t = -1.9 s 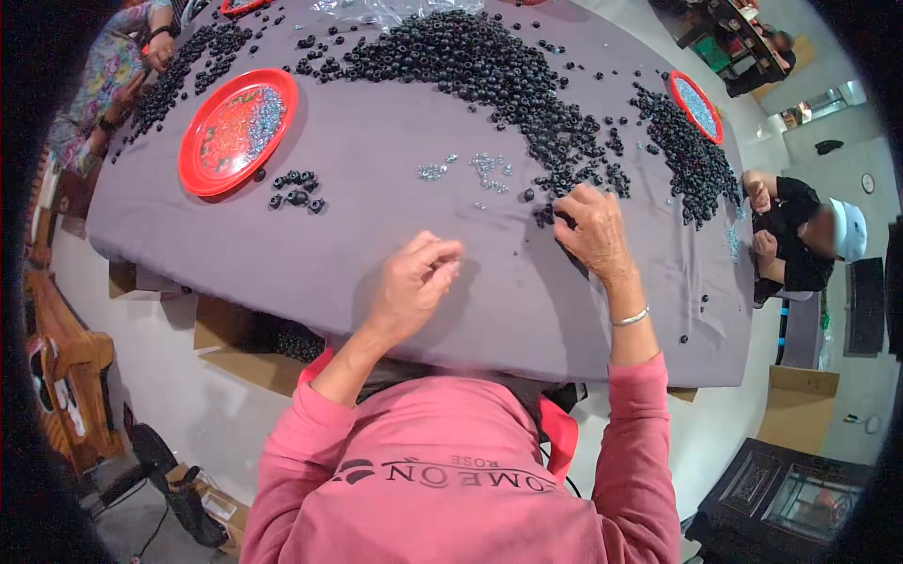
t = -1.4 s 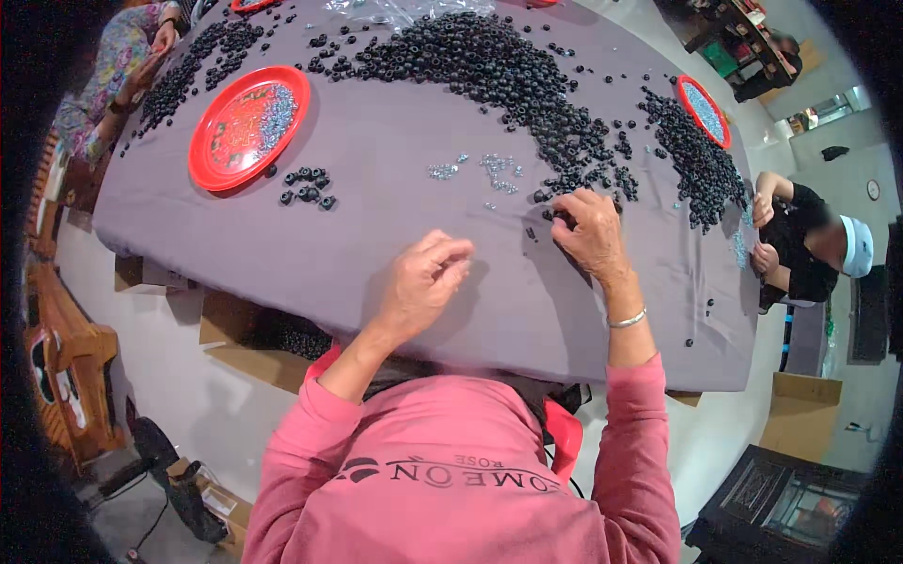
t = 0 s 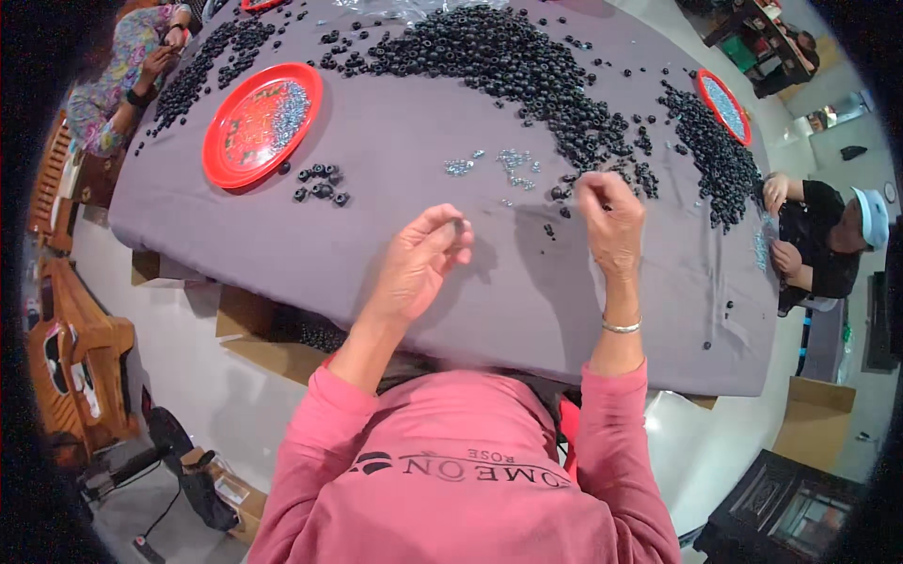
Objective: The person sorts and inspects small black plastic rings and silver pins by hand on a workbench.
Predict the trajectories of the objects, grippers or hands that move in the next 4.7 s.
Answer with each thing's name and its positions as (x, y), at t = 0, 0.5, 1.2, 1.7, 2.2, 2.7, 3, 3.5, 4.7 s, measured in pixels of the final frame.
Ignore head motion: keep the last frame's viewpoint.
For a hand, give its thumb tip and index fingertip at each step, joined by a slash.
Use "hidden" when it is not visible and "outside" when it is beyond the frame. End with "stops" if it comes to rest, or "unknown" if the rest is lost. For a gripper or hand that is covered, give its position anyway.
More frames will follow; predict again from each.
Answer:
black plastic ring: (459, 226) (438, 231) (456, 222) (452, 223) (449, 227) (453, 224) (462, 229) (448, 234) (414, 249)
small black plastic cap: hidden hidden hidden hidden hidden hidden (553, 212) (521, 233) (415, 247)
left hand: (451, 226)/(457, 218) (428, 232)/(434, 220) (446, 220)/(452, 208) (441, 223)/(447, 217) (439, 226)/(447, 217) (445, 225)/(451, 216) (451, 229)/(457, 223) (438, 234)/(446, 226) (409, 247)/(415, 239)
right hand: (585, 186)/(582, 181) (487, 209)/(488, 202) (465, 218)/(461, 210) (542, 197)/(539, 181) (544, 192)/(549, 181) (570, 184)/(568, 170) (572, 211)/(570, 203) (533, 225)/(530, 215) (426, 246)/(417, 240)

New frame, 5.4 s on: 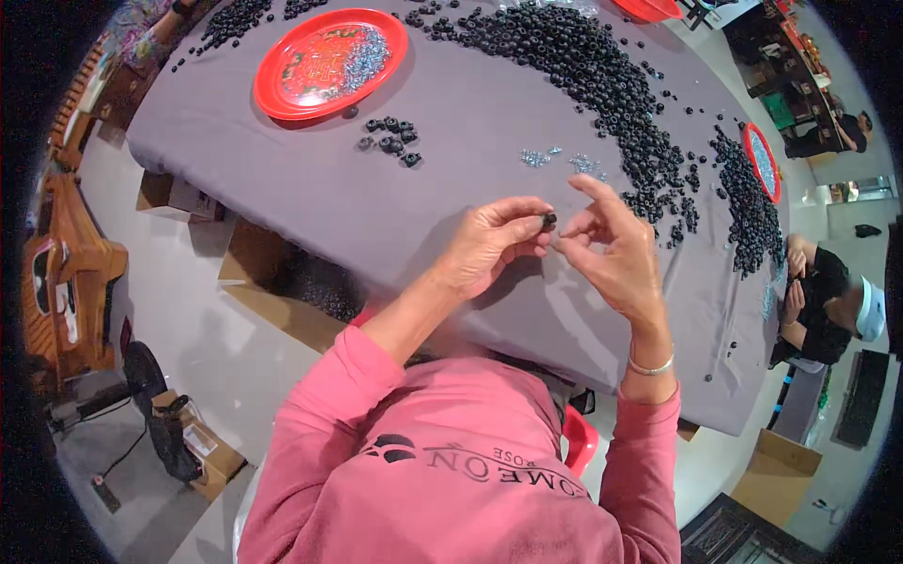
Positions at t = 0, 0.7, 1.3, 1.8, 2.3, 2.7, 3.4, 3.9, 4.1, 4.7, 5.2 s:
black plastic ring: (549, 220) (564, 209) (589, 209) (472, 133) hidden hidden hidden hidden hidden hidden hidden
black plastic ring: hidden hidden hidden (661, 202) (627, 218) (582, 247) (601, 252) (586, 230) (589, 223) (582, 222) (583, 229)
left hand: (534, 219)/(544, 207) (557, 207)/(568, 196) (578, 203)/(588, 194) (469, 136)/(480, 115) (580, 237)/(588, 227) (573, 238)/(582, 227) (590, 253)/(594, 240) (577, 231)/(585, 221) (582, 226)/(592, 216) (575, 222)/(585, 214) (575, 229)/(585, 220)
right hand: (567, 233)/(573, 194) (571, 203)/(552, 206) (602, 207)/(594, 226) (668, 211)/(672, 203) (630, 227)/(631, 215) (591, 254)/(594, 242) (612, 257)/(615, 252) (656, 228)/(655, 224) (658, 209)/(658, 205) (629, 188)/(626, 182) (625, 191)/(627, 186)

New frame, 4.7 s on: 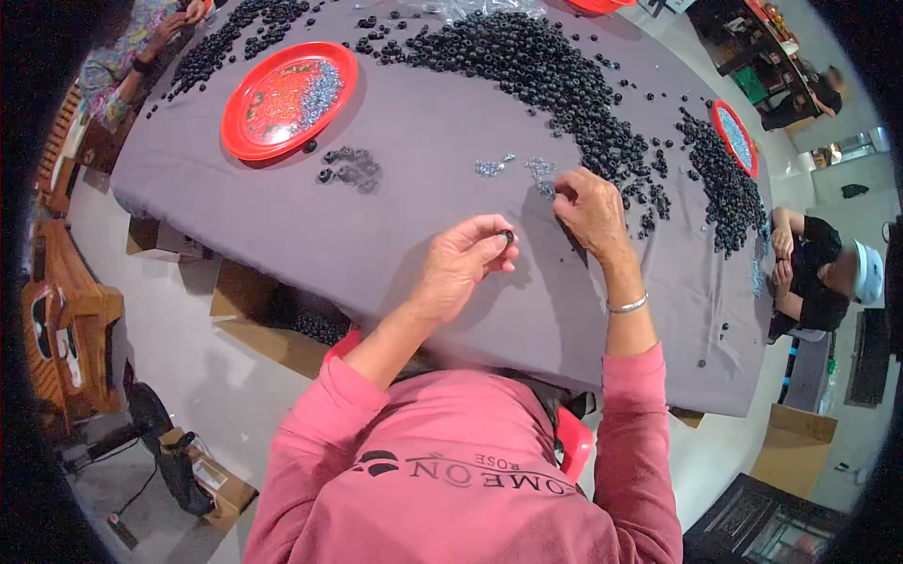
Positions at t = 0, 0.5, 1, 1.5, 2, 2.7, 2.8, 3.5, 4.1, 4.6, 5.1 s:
black plastic ring: (508, 235) (509, 241) (503, 241) (496, 249) (496, 250) (519, 237) (523, 234) (523, 236) (512, 241) stops
small black plastic cap: hidden hidden hidden hidden hidden (590, 237) (590, 237) (590, 235) (558, 245) (530, 243) (523, 240)
left hand: (500, 237)/(510, 227) (501, 243)/(511, 232) (495, 246)/(505, 233) (487, 250)/(493, 240) (489, 250)/(495, 239) (511, 239)/(518, 227) (515, 237)/(521, 225) (516, 237)/(522, 227) (503, 243)/(512, 235) stops
right hand: (565, 192)/(562, 186) (561, 195)/(563, 190) (575, 193)/(573, 193) (521, 244)/(514, 243) (505, 259)/(507, 257) (638, 244)/(634, 237) (653, 241)/(648, 238) (595, 242)/(599, 237) (558, 251)/(562, 241) (548, 242)/(546, 233) (545, 237)/(544, 228)

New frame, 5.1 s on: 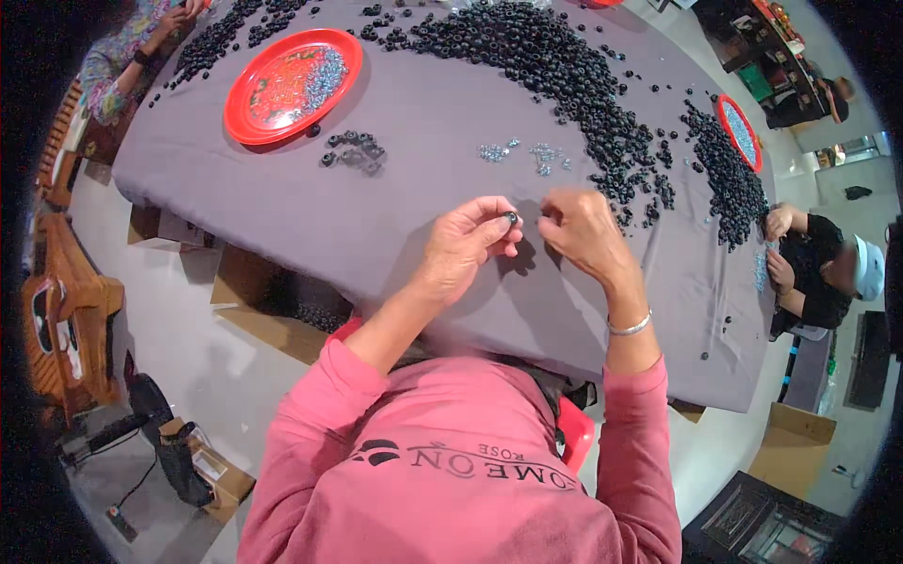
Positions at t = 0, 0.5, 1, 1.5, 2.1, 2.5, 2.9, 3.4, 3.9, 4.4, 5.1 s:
small black plastic cap: (530, 215) (522, 211) (499, 213) hidden hidden hidden hidden hidden hidden hidden hidden
left hand: (505, 219)/(513, 209) (499, 221)/(508, 209) (492, 217)/(497, 198) (490, 220)/(501, 204) (497, 227)/(506, 216) (513, 232)/(522, 221) (499, 203)/(507, 191) (422, 156)/(420, 132) (527, 217)/(540, 199) (533, 212)/(536, 197) (518, 223)/(521, 209)
right hand: (552, 215)/(552, 206) (534, 215)/(529, 209) (512, 214)/(509, 205) (512, 221)/(511, 208) (526, 204)/(505, 239) (519, 215)/(530, 238) (534, 213)/(534, 240) (617, 214)/(616, 208) (651, 181)/(652, 174) (690, 173)/(688, 170) (648, 195)/(651, 187)

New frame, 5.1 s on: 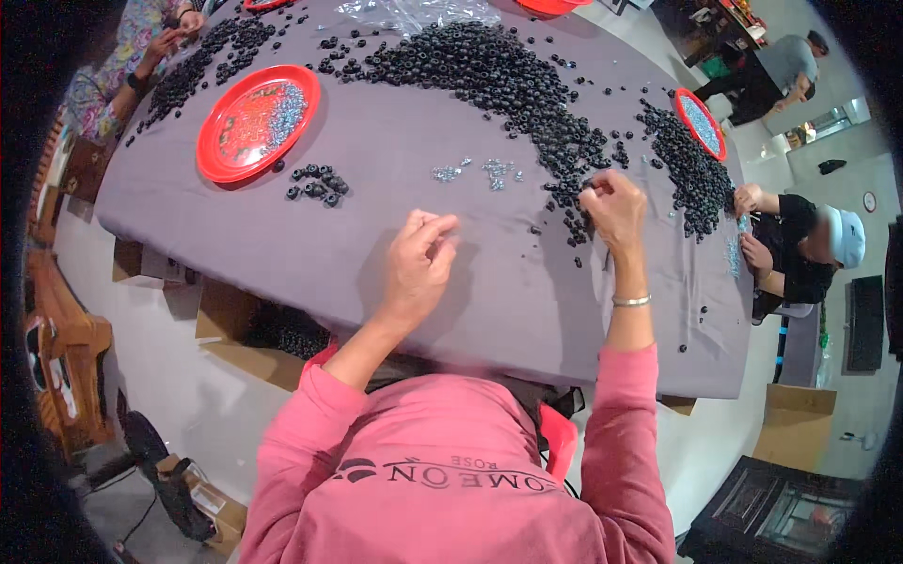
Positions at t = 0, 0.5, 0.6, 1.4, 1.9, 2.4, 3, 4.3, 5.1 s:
black plastic ring: (587, 185) (448, 239) (447, 237) (467, 249) (444, 228) (443, 225) (441, 227) (423, 227) (461, 221)
left hand: (452, 236)/(454, 224) (427, 234)/(438, 224) (431, 236)/(439, 224) (455, 246)/(460, 232) (436, 228)/(438, 218) (431, 225)/(436, 216) (438, 224)/(441, 215) (415, 226)/(422, 219) (453, 222)/(459, 208)
right hand: (589, 195)/(592, 187) (457, 246)/(455, 231) (454, 247)/(454, 231) (471, 253)/(468, 236) (549, 163)/(548, 159) (521, 170)/(522, 168) (566, 153)/(562, 140) (471, 115)/(470, 111) (475, 221)/(472, 212)

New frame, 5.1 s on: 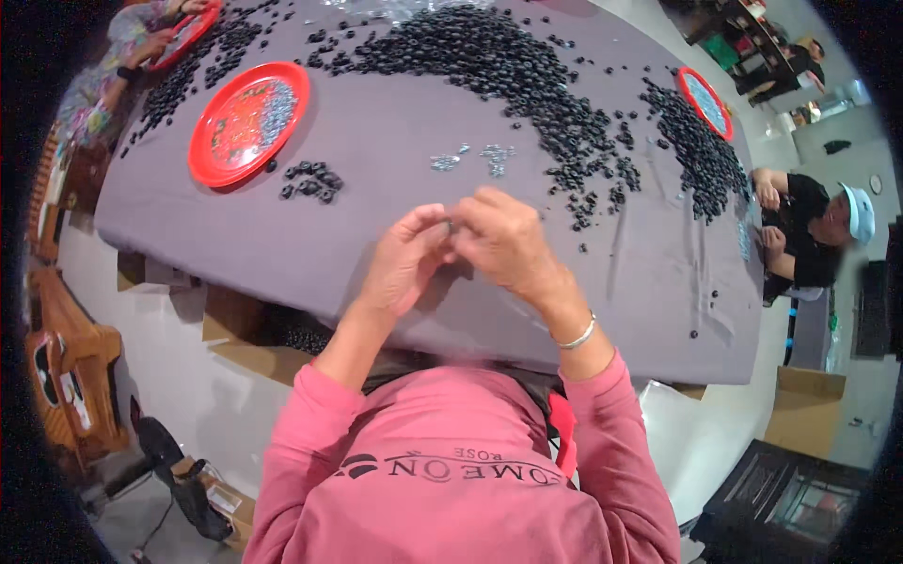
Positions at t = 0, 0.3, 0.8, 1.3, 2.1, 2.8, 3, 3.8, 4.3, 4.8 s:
black plastic ring: (451, 226) (451, 227) (449, 229) (448, 230) (471, 229) (418, 245) (416, 248) (426, 248) (433, 236) hidden
small black plastic cap: (583, 248) (583, 248) (583, 248) (583, 248) (586, 242) (420, 241) (421, 241) hidden hidden hidden
left hand: (443, 227)/(448, 211) (457, 224)/(462, 208) (439, 238)/(447, 226) (440, 233)/(442, 221) (462, 230)/(470, 221) (412, 250)/(421, 234) (413, 251)/(420, 234) (415, 252)/(423, 236) (424, 246)/(432, 227) (443, 235)/(450, 226)
right hand: (466, 225)/(461, 217) (473, 233)/(469, 221) (453, 247)/(451, 235) (597, 209)/(594, 204) (590, 247)/(594, 239) (431, 240)/(425, 229) (427, 244)/(423, 233) (453, 217)/(444, 234) (433, 226)/(440, 259) (454, 231)/(452, 249)

